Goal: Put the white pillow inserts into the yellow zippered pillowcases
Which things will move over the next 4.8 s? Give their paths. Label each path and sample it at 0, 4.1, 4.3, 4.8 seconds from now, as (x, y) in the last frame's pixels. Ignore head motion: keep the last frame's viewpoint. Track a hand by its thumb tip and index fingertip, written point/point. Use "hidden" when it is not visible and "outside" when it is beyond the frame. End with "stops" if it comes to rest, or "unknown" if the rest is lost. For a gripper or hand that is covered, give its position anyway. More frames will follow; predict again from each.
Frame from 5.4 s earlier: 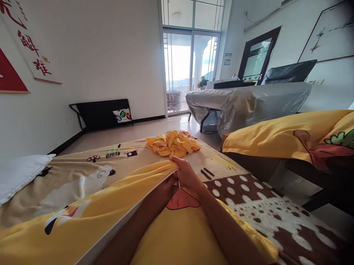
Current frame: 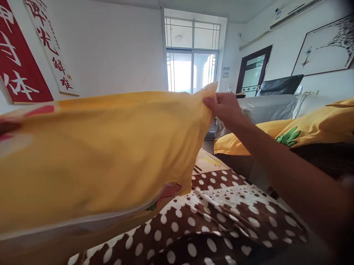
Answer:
yellow zippered pillowcase: (105, 158) (110, 190) (114, 190) (115, 201)
white pillow insert: (83, 230) (116, 172) (117, 170) (114, 183)
right hand: (203, 95)/(208, 104) (177, 177)/(178, 178) (175, 176)/(175, 176) (183, 181)/(183, 180)

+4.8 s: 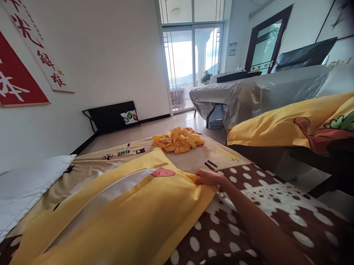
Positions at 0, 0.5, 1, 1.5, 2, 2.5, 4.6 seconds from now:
yellow zippered pillowcase: (119, 213) (108, 209) (116, 207) (103, 223) (113, 212) (104, 201) (131, 182)
white pillow insert: (116, 191) (109, 196) (113, 197) (103, 211) (120, 200) (129, 215) (146, 203)
right hand: (196, 182)/(196, 181) (196, 170)/(197, 171) (199, 170)/(197, 171) (153, 184)/(148, 176) (160, 204)/(164, 192) (191, 211)/(192, 213) (202, 180)/(204, 183)

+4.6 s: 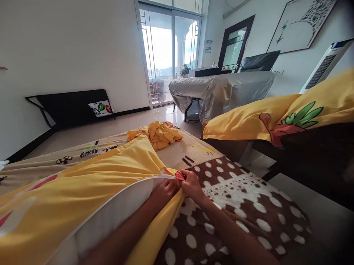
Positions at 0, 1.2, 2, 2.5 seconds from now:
yellow zippered pillowcase: (91, 195) (94, 202) stops
left hand: (174, 189)/(179, 188) (171, 186)/(173, 184) (180, 198)/(183, 201) (177, 185)/(182, 185)
right hand: (180, 179)/(182, 182) (186, 183)/(183, 179) (187, 185)/(182, 182) (181, 181)/(178, 179)

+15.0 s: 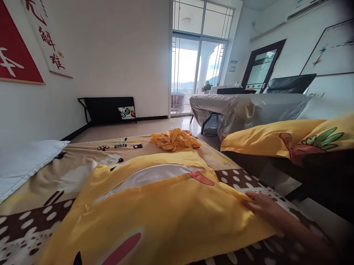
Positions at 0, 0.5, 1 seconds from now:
right hand: (241, 205)/(248, 210) (249, 209)/(250, 209) (212, 182)/(208, 179)

